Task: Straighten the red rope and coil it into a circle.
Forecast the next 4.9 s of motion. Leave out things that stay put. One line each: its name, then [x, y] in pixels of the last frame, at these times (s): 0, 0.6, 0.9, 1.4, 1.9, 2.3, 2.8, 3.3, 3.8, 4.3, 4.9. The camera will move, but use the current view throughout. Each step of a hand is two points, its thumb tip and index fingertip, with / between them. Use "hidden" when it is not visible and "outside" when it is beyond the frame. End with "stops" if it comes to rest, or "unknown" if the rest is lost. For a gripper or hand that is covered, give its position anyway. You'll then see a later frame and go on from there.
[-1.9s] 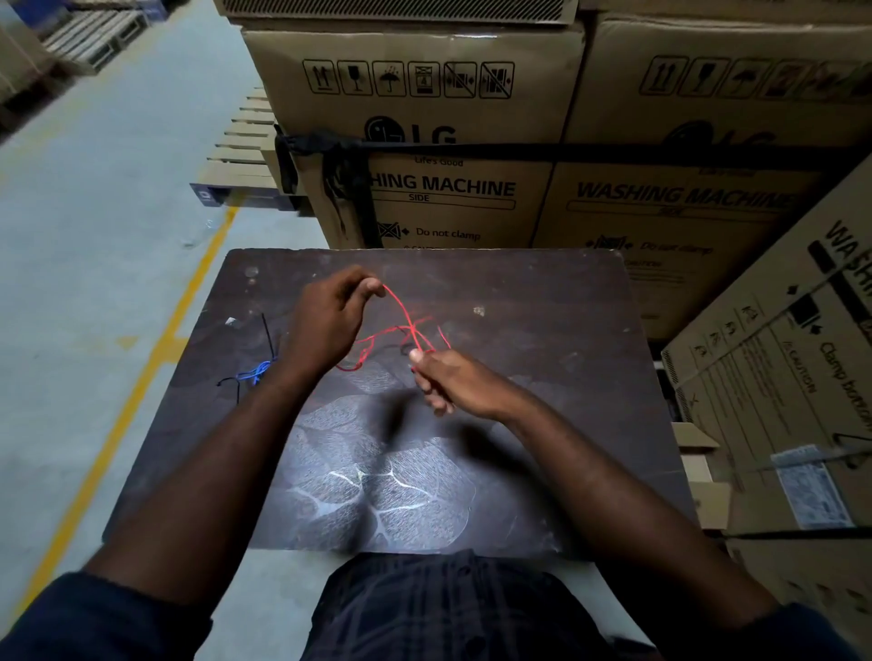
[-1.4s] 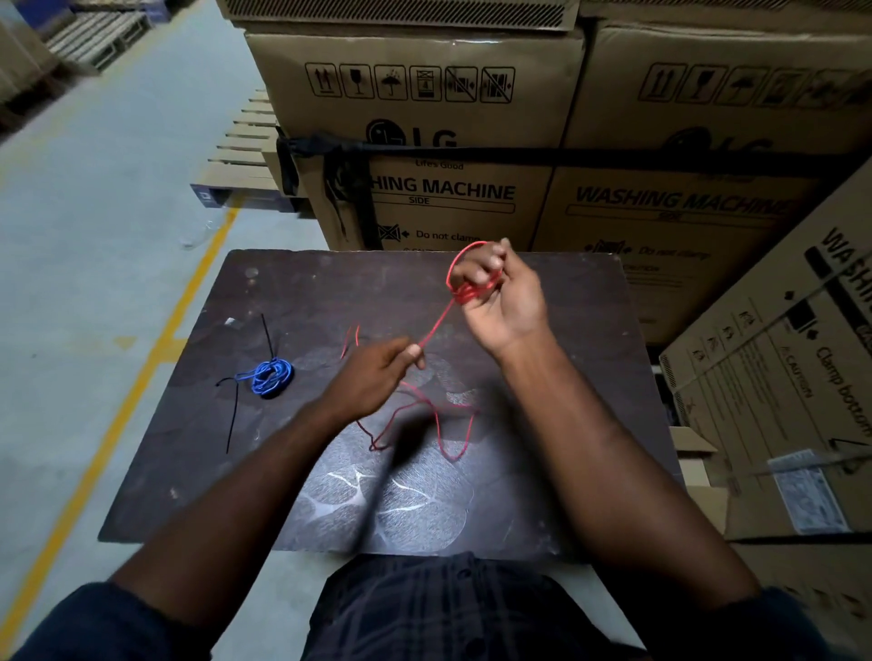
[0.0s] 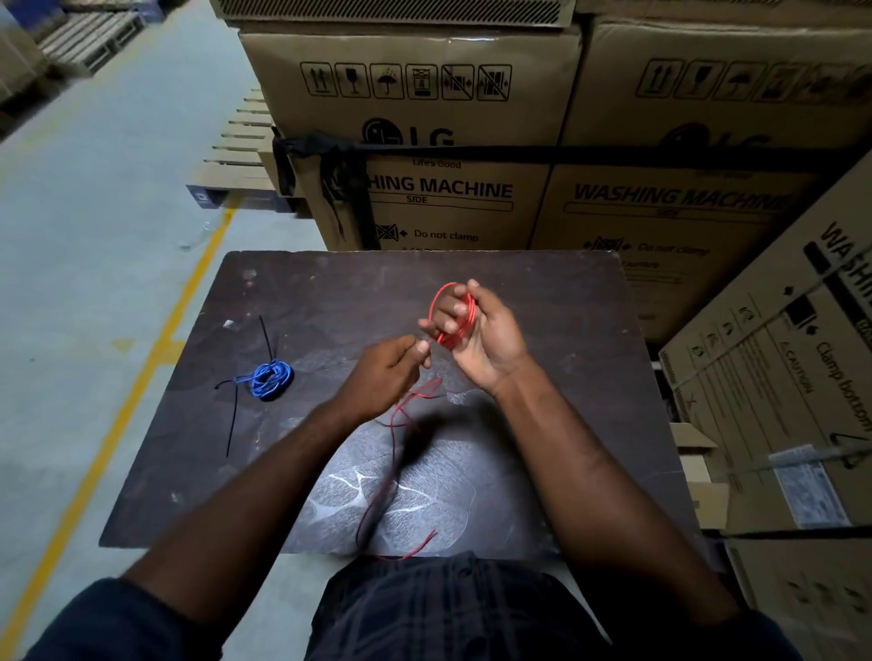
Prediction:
red rope: [454, 316] [482, 300] [449, 335] [468, 320] [454, 317] [464, 317] [463, 314] [454, 319] [476, 306] [472, 310] [452, 368]
left hand: [427, 342]/[426, 367] [418, 365]/[430, 372] [382, 337]/[388, 360] [377, 344]/[363, 361] [428, 371]/[420, 365] [368, 325]/[380, 333] [364, 330]/[376, 343] [402, 338]/[399, 340] [422, 361]/[416, 351] [414, 313]/[410, 324] [396, 320]/[405, 325]
right hand: [466, 281]/[459, 293] [463, 298]/[453, 317] [426, 352]/[440, 367] [445, 338]/[450, 344] [434, 336]/[436, 344] [444, 338]/[448, 343] [442, 334]/[448, 340] [432, 344]/[434, 345] [450, 327]/[449, 326] [446, 329]/[447, 328] [421, 345]/[438, 363]

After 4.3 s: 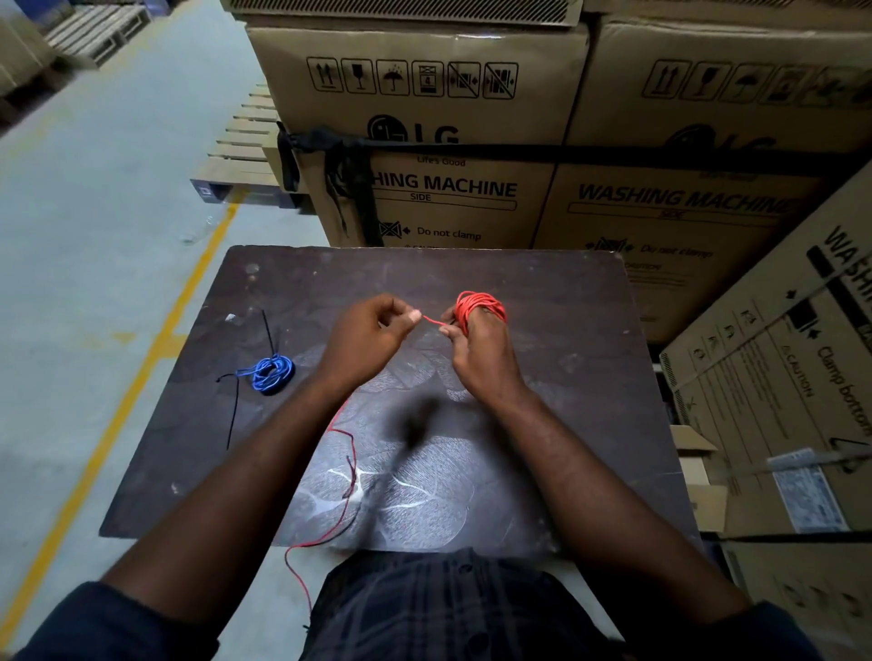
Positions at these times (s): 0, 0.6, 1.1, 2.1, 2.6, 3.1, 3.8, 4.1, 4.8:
red rope: [474, 307] [454, 364] [484, 308] [437, 381] [453, 311] [481, 294] [438, 351] [464, 279] [535, 297]
left hand: [417, 309]/[412, 320] [398, 315]/[407, 320] [425, 350]/[424, 368] [401, 357]/[390, 359] [404, 339]/[408, 350] [456, 379]/[449, 401] [408, 298]/[396, 308] [399, 307]/[401, 317] [355, 324]/[372, 340]
right hand: [448, 326]/[449, 325] [423, 341]/[439, 359] [494, 268]/[494, 277] [418, 346]/[429, 399] [457, 285]/[467, 317] [489, 268]/[476, 274] [419, 318]/[436, 355] [471, 253]/[483, 283] [567, 264]/[562, 274]

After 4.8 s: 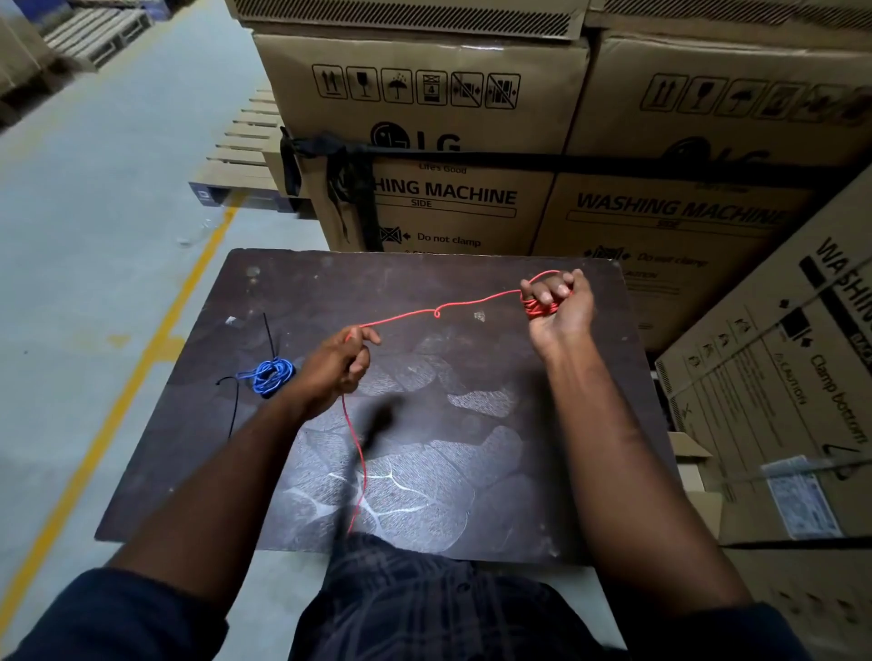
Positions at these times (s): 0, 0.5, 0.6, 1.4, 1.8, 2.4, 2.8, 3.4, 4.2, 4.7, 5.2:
red rope: [538, 303] [536, 297] [528, 304] [499, 305] [501, 307] [435, 374] [448, 340] [504, 300] [433, 335] [474, 306] [445, 352]
left hand: [359, 328]/[376, 343] [339, 276]/[353, 294] [349, 295]/[363, 303] [458, 333]/[467, 348] [443, 340]/[445, 361] [423, 318]/[412, 343] [410, 329]/[409, 351] [457, 372]/[451, 391] [390, 327]/[395, 343] [459, 359]/[452, 372] [440, 334]/[432, 322]
right hand: [569, 271]/[565, 280] [567, 264]/[564, 277] [556, 271]/[555, 283] [521, 273]/[509, 281] [507, 285]/[489, 294] [424, 342]/[424, 378] [443, 318]/[454, 347] [521, 275]/[505, 279] [426, 295]/[423, 337] [488, 266]/[468, 281] [434, 304]/[411, 326]

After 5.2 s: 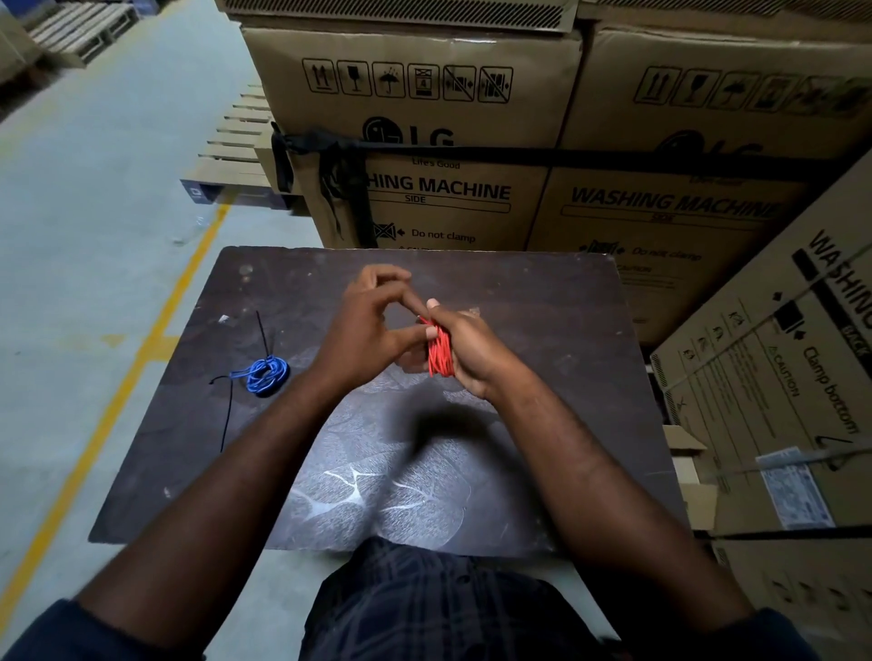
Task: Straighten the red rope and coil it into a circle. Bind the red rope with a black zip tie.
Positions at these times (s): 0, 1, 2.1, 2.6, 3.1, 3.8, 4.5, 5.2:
red rope: [439, 349] [442, 339] [402, 345] [343, 364] [284, 389] [270, 411] [277, 397] [276, 384]
black zip tie: [229, 406] [229, 406] [229, 406] [229, 406] [229, 406] [230, 408] [225, 393] [266, 365]
left hand: [433, 331]/[425, 319] [453, 323]/[443, 311] [384, 315]/[388, 316] [321, 337]/[325, 340] [242, 381]/[252, 380] [219, 439]/[231, 431] [245, 393]/[245, 393] [264, 371]/[249, 355]
right hand: [427, 300]/[405, 323] [475, 269]/[445, 314] [402, 329]/[401, 310] [340, 349]/[335, 336] [281, 373]/[280, 367] [268, 393]/[269, 389] [275, 379]/[277, 377] [278, 368]/[281, 362]

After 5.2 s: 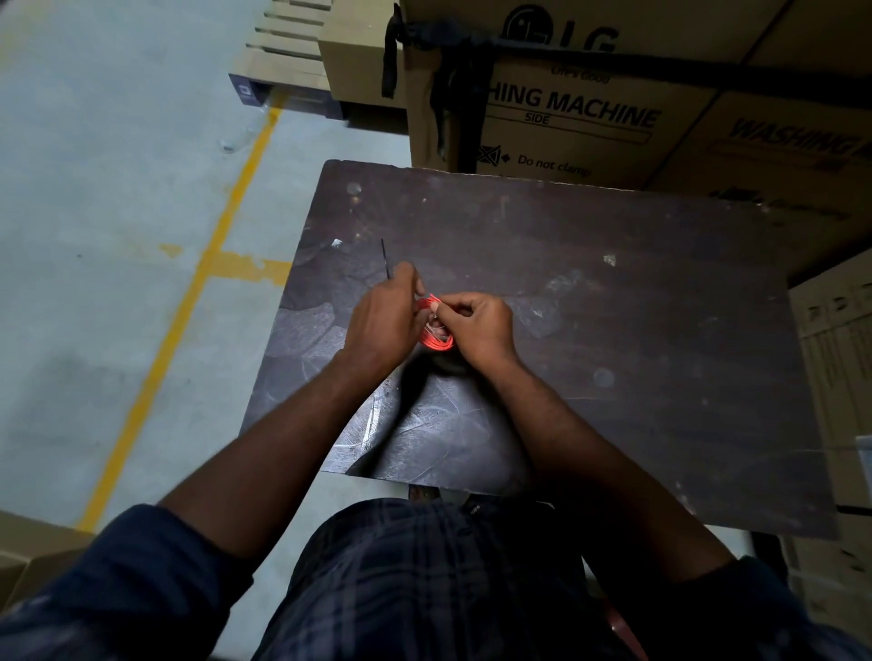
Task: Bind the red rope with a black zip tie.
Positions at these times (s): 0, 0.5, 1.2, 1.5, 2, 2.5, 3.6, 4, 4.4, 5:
red rope: [436, 324] [444, 311] [437, 310] [434, 314] [424, 330] [420, 324] [475, 303] [473, 305] [477, 302] [506, 318]
black zip tie: [420, 303] [422, 307] [429, 285] [455, 288] [447, 288] [439, 286] [472, 249] [468, 257] [457, 260] [458, 281]
left hand: [427, 310]/[417, 291] [430, 319]/[413, 302] [422, 291]/[421, 272] [426, 290]/[421, 283] [426, 298]/[422, 291] [414, 269]/[434, 293] [449, 224]/[457, 229] [462, 237]/[465, 235] [462, 246]/[468, 237] [481, 250]/[486, 238]
right hand: [435, 307]/[435, 301] [452, 295]/[453, 289] [436, 290]/[438, 284] [434, 295]/[436, 285] [420, 315]/[419, 308] [417, 309]/[415, 293] [472, 268]/[464, 266] [466, 277]/[458, 265] [472, 267]/[458, 263] [484, 260]/[473, 271]

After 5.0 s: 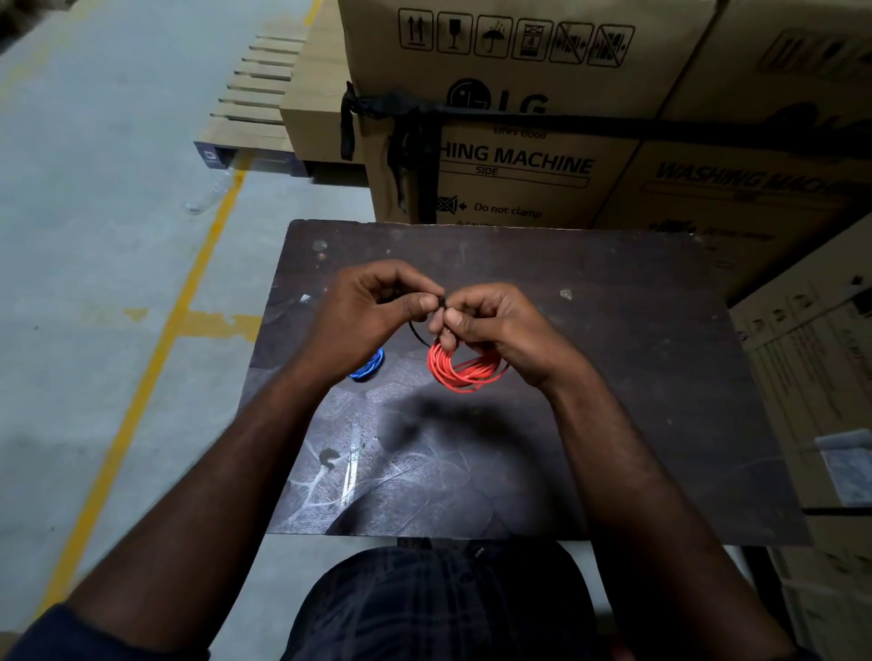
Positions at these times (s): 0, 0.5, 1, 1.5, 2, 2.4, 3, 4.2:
red rope: [465, 365] [520, 345] [587, 328] [605, 333] [589, 331] [587, 301] [546, 318] [562, 300]
black zip tie: [418, 334] [477, 311] [543, 289] [556, 299] [553, 263] [543, 239] [547, 243] [524, 232]
left hand: [436, 305]/[439, 293] [493, 280]/[496, 270] [559, 264]/[567, 246] [566, 280]/[577, 260] [540, 237]/[550, 237] [509, 200]/[519, 205] [538, 193]/[547, 197] [508, 173]/[522, 175]
right hand: [440, 313]/[430, 325] [505, 285]/[491, 303] [568, 268]/[557, 292] [572, 281]/[564, 301] [565, 277]/[556, 294] [566, 274]/[569, 265] [543, 286]/[525, 281] [557, 281]/[565, 245]

